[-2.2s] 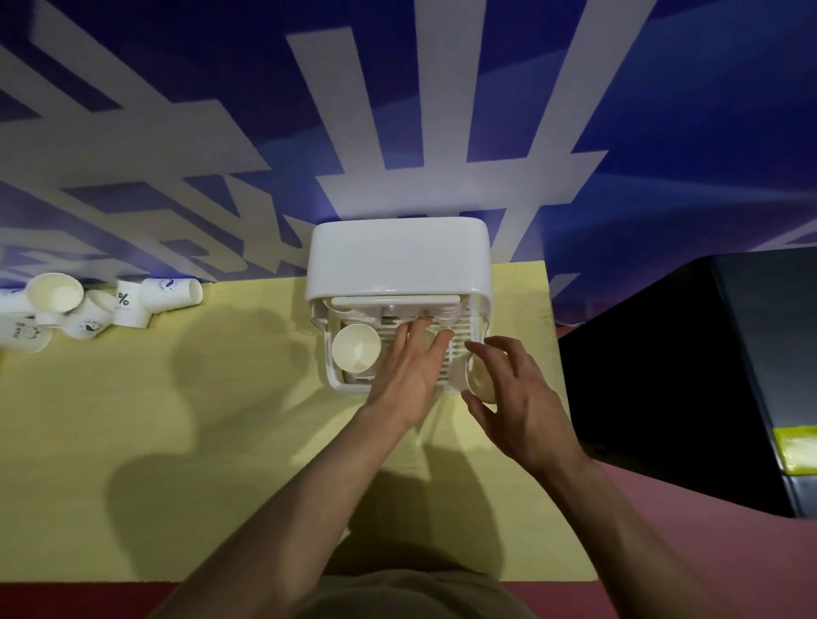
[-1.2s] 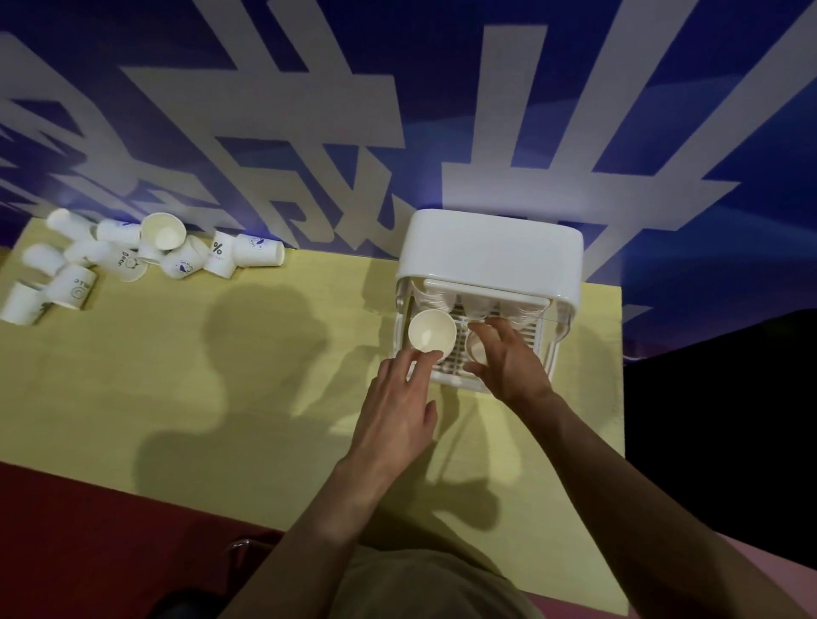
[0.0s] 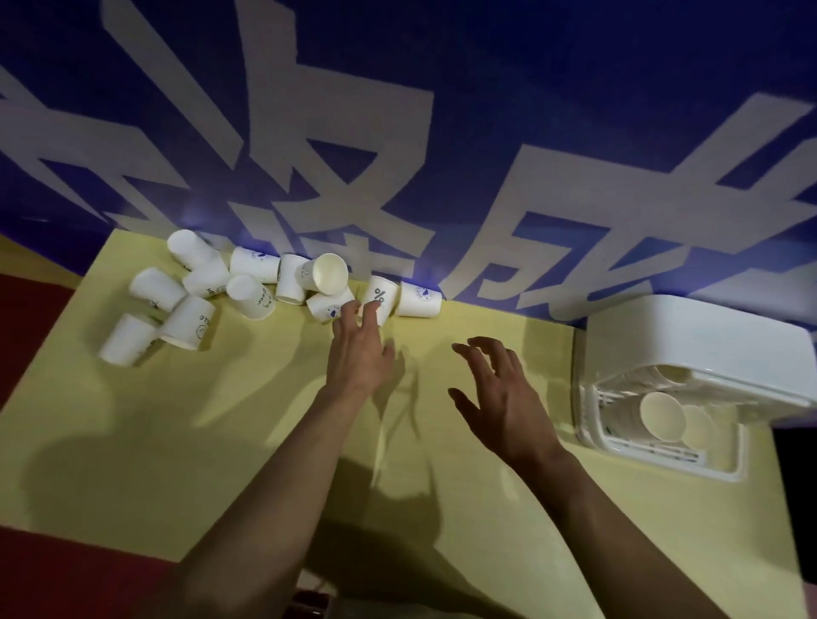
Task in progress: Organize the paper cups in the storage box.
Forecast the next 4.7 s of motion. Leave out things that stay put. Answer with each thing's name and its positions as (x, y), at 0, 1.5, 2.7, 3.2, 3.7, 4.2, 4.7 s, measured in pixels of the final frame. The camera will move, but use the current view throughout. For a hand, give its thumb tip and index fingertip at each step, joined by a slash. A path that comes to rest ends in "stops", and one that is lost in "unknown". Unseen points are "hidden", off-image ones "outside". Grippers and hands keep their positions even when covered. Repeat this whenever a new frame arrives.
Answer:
white paper cup with percent sign: (379, 297) (380, 373) (530, 430) (763, 480) (748, 449) (721, 433) (711, 430)
white paper cup with blue logo: (419, 301) (437, 323) (578, 433) (805, 508) outside (806, 479) (810, 471)
left hand: (388, 345)/(373, 305) (382, 391)/(373, 352) (546, 461)/(525, 397) (786, 515)/(783, 453) (747, 478)/(779, 429) (712, 458)/(740, 409) (717, 456)/(732, 405)
right hand: (452, 394)/(459, 345) (437, 344)/(419, 318) (578, 466)/(580, 407) (800, 530)/outside (814, 520)/outside (802, 497)/outside (811, 487)/outside

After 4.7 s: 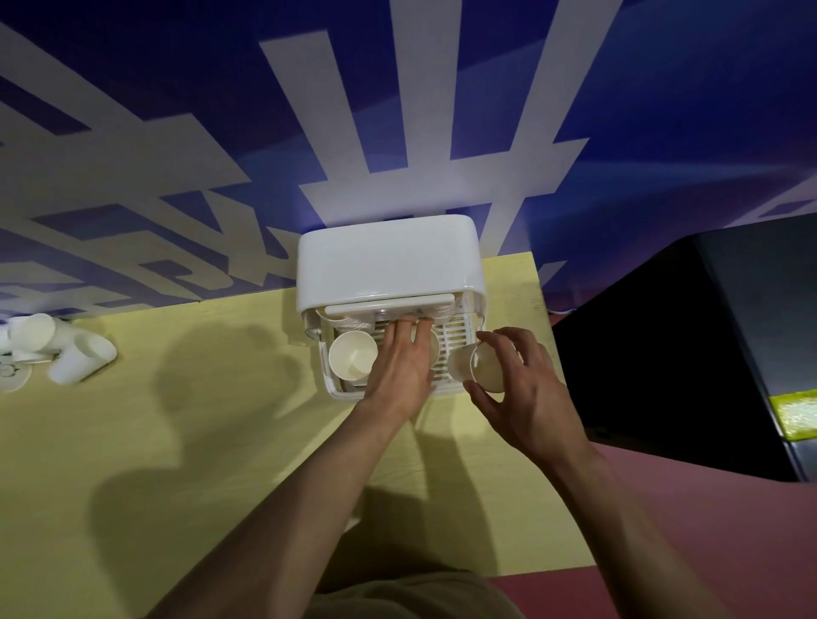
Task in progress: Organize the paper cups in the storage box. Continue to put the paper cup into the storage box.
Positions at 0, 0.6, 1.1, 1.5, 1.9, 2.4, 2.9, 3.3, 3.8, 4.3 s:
white paper cup with blue logo: (475, 365) (409, 353) stops
white paper cup with blue logo: (82, 359) (82, 359) (82, 359) (82, 359) (82, 359) (82, 359) (83, 348) (100, 378) (19, 422) (1, 455)
left hand: (431, 374)/(430, 317) (392, 377)/(381, 334) (357, 399)/(340, 366) (323, 410)/(305, 375) (182, 439)/(160, 404) (41, 404)/(11, 368) (66, 377)/(70, 339) (72, 396)/(73, 367) (2, 435)/outside outside
right hand: (470, 383)/(483, 337) (413, 379)/(414, 327) (400, 376)/(402, 325) (378, 397)/(386, 344) (200, 436)/(200, 382) (38, 456)/(34, 403) (47, 438)/(52, 390) (59, 412)/(60, 370) outside (10, 365)/outside

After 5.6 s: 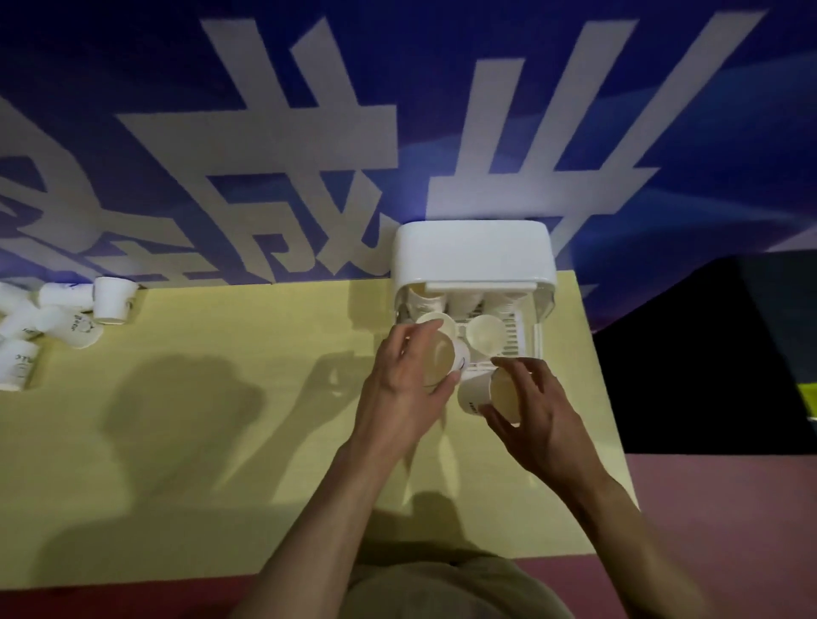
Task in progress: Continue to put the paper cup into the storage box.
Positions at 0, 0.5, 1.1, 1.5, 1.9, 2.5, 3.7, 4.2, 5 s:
white paper cup with blue logo: (444, 357) (504, 333) (493, 337) (493, 339) hidden hidden hidden hidden hidden
white paper cup: (489, 392) (555, 387) (561, 371) (558, 352) (513, 333) (481, 339) (488, 338) stops
white paper cup with black drawing: (71, 327) (71, 327) (71, 327) (71, 327) (71, 327) (71, 327) (71, 327) (77, 327) (81, 372)
left hand: (456, 370)/(441, 319) (513, 351)/(509, 308) (504, 354)/(496, 313) (502, 356)/(498, 311) (492, 350)/(491, 311) (449, 380)/(434, 349) (48, 378)/(14, 351) (59, 345)/(33, 305) (47, 376)/(27, 364)
right hand: (482, 409)/(496, 364) (559, 396)/(569, 357) (567, 376)/(574, 341) (561, 358)/(568, 322) (516, 345)/(519, 303) (477, 360)/(472, 319) (106, 402)/(115, 357) (105, 383)/(112, 343) (55, 304)/(80, 274)

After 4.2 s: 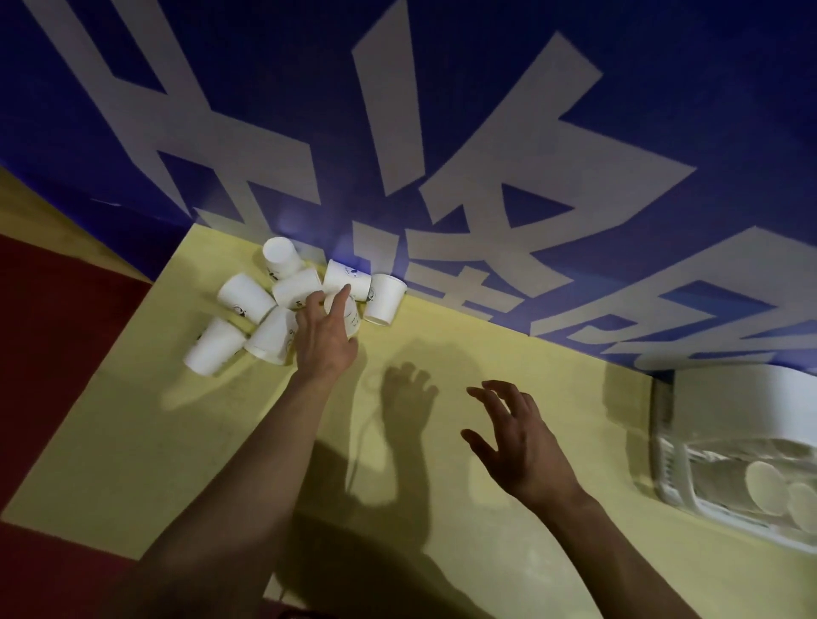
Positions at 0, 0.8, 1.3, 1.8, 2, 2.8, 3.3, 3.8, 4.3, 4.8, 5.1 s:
white paper cup with black drawing: (343, 315) (335, 365) (335, 389) (372, 390) (426, 410) (742, 534) outside (805, 504) (761, 498) hidden hidden
white paper cup with dark print: (384, 299) (382, 298) (384, 311) (439, 375) (501, 422) outside outside outside outside outside outside
left hand: (354, 342)/(343, 291) (342, 374)/(313, 349) (342, 402)/(323, 366) (385, 414)/(357, 361) (446, 444)/(425, 387) outside/(810, 532) outside outside (810, 539)/outside outside outside
right hand: (464, 434)/(472, 389) (373, 302)/(393, 273) (371, 313)/(393, 284) (441, 393)/(457, 381) (496, 441)/(517, 396) outside outside outside outside outside outside

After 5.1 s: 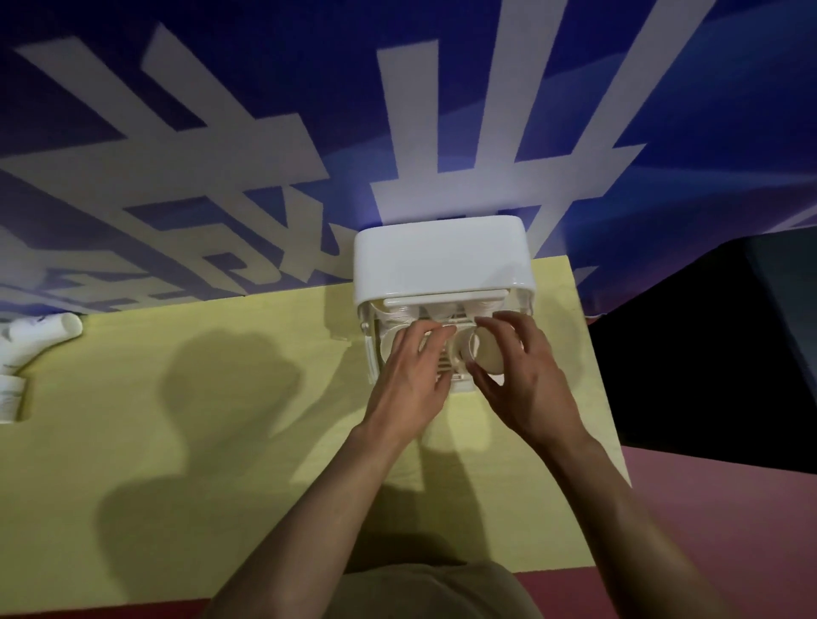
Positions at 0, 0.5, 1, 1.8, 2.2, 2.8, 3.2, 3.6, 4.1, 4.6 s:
white paper cup with smiley print: (8, 398) (8, 398) (8, 398) (8, 398) (8, 398) outside outside outside outside outside
white paper cup with blue logo: (47, 331) (47, 331) (47, 331) (47, 331) (47, 331) (47, 331) (36, 323) (46, 323) (65, 337) (75, 350)
left hand: (448, 371)/(452, 325) (402, 394)/(396, 359) (328, 416)/(322, 380) outside outside outside outside outside outside outside
right hand: (472, 363)/(482, 320) (447, 371)/(457, 330) (374, 400)/(392, 359) outside/(9, 418) outside outside (11, 349)/outside (23, 347)/(7, 323) (27, 361)/(22, 327) (32, 379)/(33, 332)

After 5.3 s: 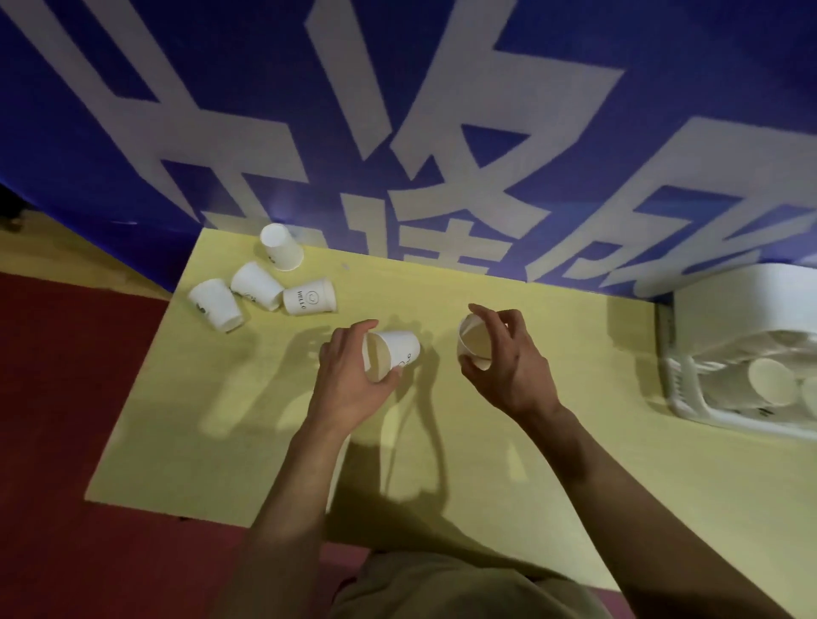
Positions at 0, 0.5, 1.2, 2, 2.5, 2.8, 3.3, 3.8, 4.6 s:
white paper cup with smiley print: (391, 352) (688, 406) outside outside hidden hidden hidden hidden hidden
white paper cup with blue logo: (477, 338) (763, 432) outside outside outside outside outside hidden hidden
left hand: (398, 368)/(374, 323) (690, 425)/(682, 367) outside outside outside outside/(814, 411) (721, 430)/(706, 400) (360, 359)/(341, 333) (236, 305)/(199, 279)
right hand: (461, 359)/(476, 308) (747, 446)/(768, 399) outside outside outside outside (800, 418)/(815, 377) (439, 364)/(451, 321) (333, 317)/(341, 279)

